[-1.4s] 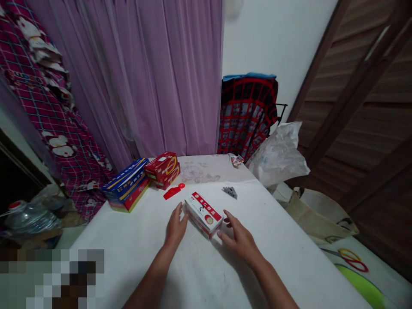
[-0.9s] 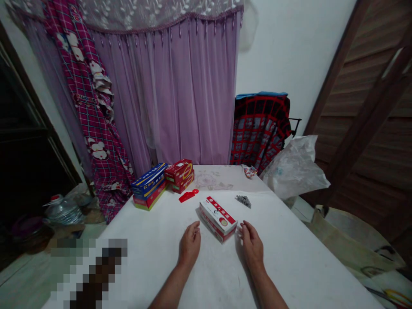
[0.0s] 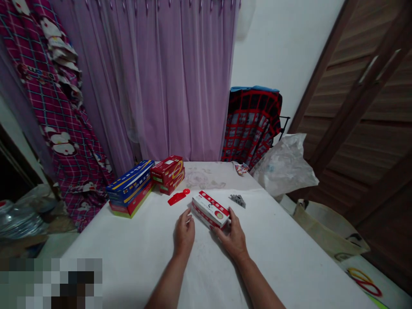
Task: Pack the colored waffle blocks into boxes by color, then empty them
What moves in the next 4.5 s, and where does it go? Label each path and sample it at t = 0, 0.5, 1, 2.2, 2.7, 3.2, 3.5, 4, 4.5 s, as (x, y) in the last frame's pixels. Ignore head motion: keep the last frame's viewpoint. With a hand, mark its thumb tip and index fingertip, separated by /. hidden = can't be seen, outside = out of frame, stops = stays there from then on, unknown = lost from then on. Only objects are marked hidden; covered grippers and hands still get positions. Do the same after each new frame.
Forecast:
left hand: (190, 219)/(190, 209) (191, 220)/(192, 207) (198, 226)/(206, 209) (199, 228)/(206, 211) (188, 213)/(185, 198) (198, 192)/(198, 189) (202, 189)/(200, 187) (201, 198)/(202, 193) (200, 204)/(199, 201)
right hand: (216, 227)/(229, 208) (220, 209)/(220, 202) (219, 216)/(219, 208) (218, 209)/(221, 211) (231, 210)/(229, 203) (230, 207)/(226, 208) (233, 202)/(228, 206) (233, 207)/(229, 206) (227, 217)/(225, 219)

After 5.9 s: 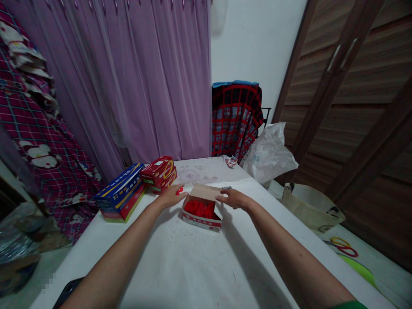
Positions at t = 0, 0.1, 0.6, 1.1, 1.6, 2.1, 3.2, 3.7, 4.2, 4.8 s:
white and red cardboard box: (203, 210) (203, 211) (204, 211) (203, 212) (200, 206) (200, 202) (199, 187) (213, 171) (207, 166) (207, 166)
bunch of red waffle blocks: (200, 209) (200, 209) (200, 209) (203, 209) (200, 206) (202, 225) (203, 221) stops
left hand: (187, 193)/(187, 188) (189, 195)/(191, 187) (187, 206)/(187, 200) (191, 198)/(193, 196) (186, 192)/(186, 198) (183, 208)/(182, 209) (185, 192)/(184, 192) (173, 198)/(174, 200) (174, 201)/(174, 203) (176, 201)/(176, 203)
right hand: (218, 197)/(219, 193) (222, 193)/(218, 189) (229, 205)/(223, 206) (222, 208)/(219, 207) (217, 200)/(213, 198) (217, 206)/(217, 208) (216, 199)/(214, 186) (222, 177)/(221, 178) (227, 174)/(226, 176) (227, 194)/(224, 188)

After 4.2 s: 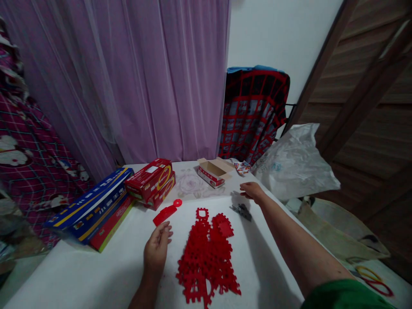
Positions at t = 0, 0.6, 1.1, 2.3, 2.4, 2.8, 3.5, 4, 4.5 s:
red cardboard box: (150, 178) (150, 178) (150, 178) (150, 178) (155, 176) (157, 177) (254, 235) (255, 239) (254, 239)
bunch of red waffle blocks: (207, 257) (207, 257) (207, 261) (194, 266) stops
bunch of gray waffle blocks: (241, 211) (237, 210) (188, 264) stops
left hand: (168, 227)/(168, 224) (170, 229)/(171, 226) (186, 241)/(186, 231) (159, 199)/(157, 185) (154, 187)/(145, 169) (152, 183)/(140, 166) (240, 256)/(239, 210) (239, 255)/(233, 221) (236, 251)/(236, 225)
right hand: (238, 186)/(237, 188) (239, 214)/(234, 205) (213, 217)/(211, 209) (219, 230)/(214, 230) (218, 232)/(214, 232) (229, 236)/(222, 236) (294, 228)/(280, 217) (295, 250)/(277, 226) (294, 251)/(274, 225)

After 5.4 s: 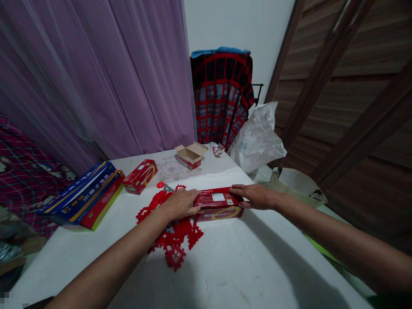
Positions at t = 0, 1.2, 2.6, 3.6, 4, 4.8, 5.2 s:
bunch of yellow waffle blocks: hidden hidden (218, 209) (218, 209) (218, 209) (218, 209) (210, 202)
left hand: (199, 208)/(199, 199) (197, 211)/(198, 201) (194, 202)/(195, 191) (207, 201)/(201, 196) (186, 199)/(190, 188) (195, 201)/(198, 190) (188, 193)/(192, 189)
right hand: (240, 204)/(227, 192) (242, 199)/(238, 194) (245, 198)/(242, 192) (233, 179)/(234, 174) (244, 192)/(239, 187) (242, 196)/(236, 188) (237, 186)/(232, 183)

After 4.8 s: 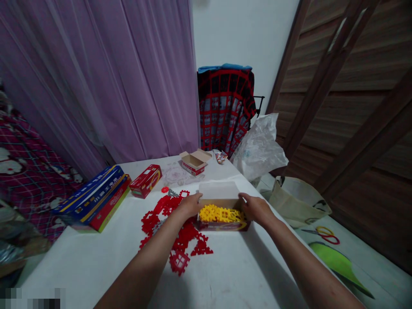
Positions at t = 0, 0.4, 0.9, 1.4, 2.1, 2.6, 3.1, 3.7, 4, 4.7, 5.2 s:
red cardboard box: (222, 212) (217, 202) (185, 197) (174, 201) (188, 194) (224, 179) (222, 173) stops
red cardboard box: (146, 180) (146, 180) (146, 180) (146, 180) (146, 180) (146, 180) (147, 180) (200, 190) (228, 206) (235, 217) (235, 215)
bunch of yellow waffle blocks: (221, 215) (215, 207) (180, 204) (167, 231) (164, 244) stops
left hand: (200, 206)/(203, 196) (193, 198)/(197, 194) (156, 206)/(161, 197) (141, 218)/(145, 208) (161, 199)/(163, 190) (141, 213)/(143, 205) (145, 191)/(131, 183) (184, 201)/(179, 183) (212, 216)/(208, 193) (219, 219)/(220, 204) (222, 215)/(220, 207)
right hand: (246, 203)/(240, 194) (241, 193)/(236, 189) (207, 202)/(207, 194) (196, 212)/(199, 199) (210, 185)/(209, 183) (246, 181)/(246, 186) unknown

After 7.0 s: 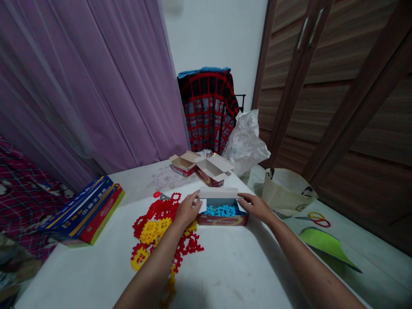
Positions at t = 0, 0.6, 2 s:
red cardboard box: (222, 211) (222, 212) (200, 190)
bunch of blue waffle blocks: (221, 211) (221, 211) (200, 196)
left hand: (199, 201)/(199, 192) (204, 205)/(202, 201) (174, 198)/(175, 191)
right hand: (238, 199)/(237, 194) (236, 203)/(236, 201) (224, 189)/(218, 182)

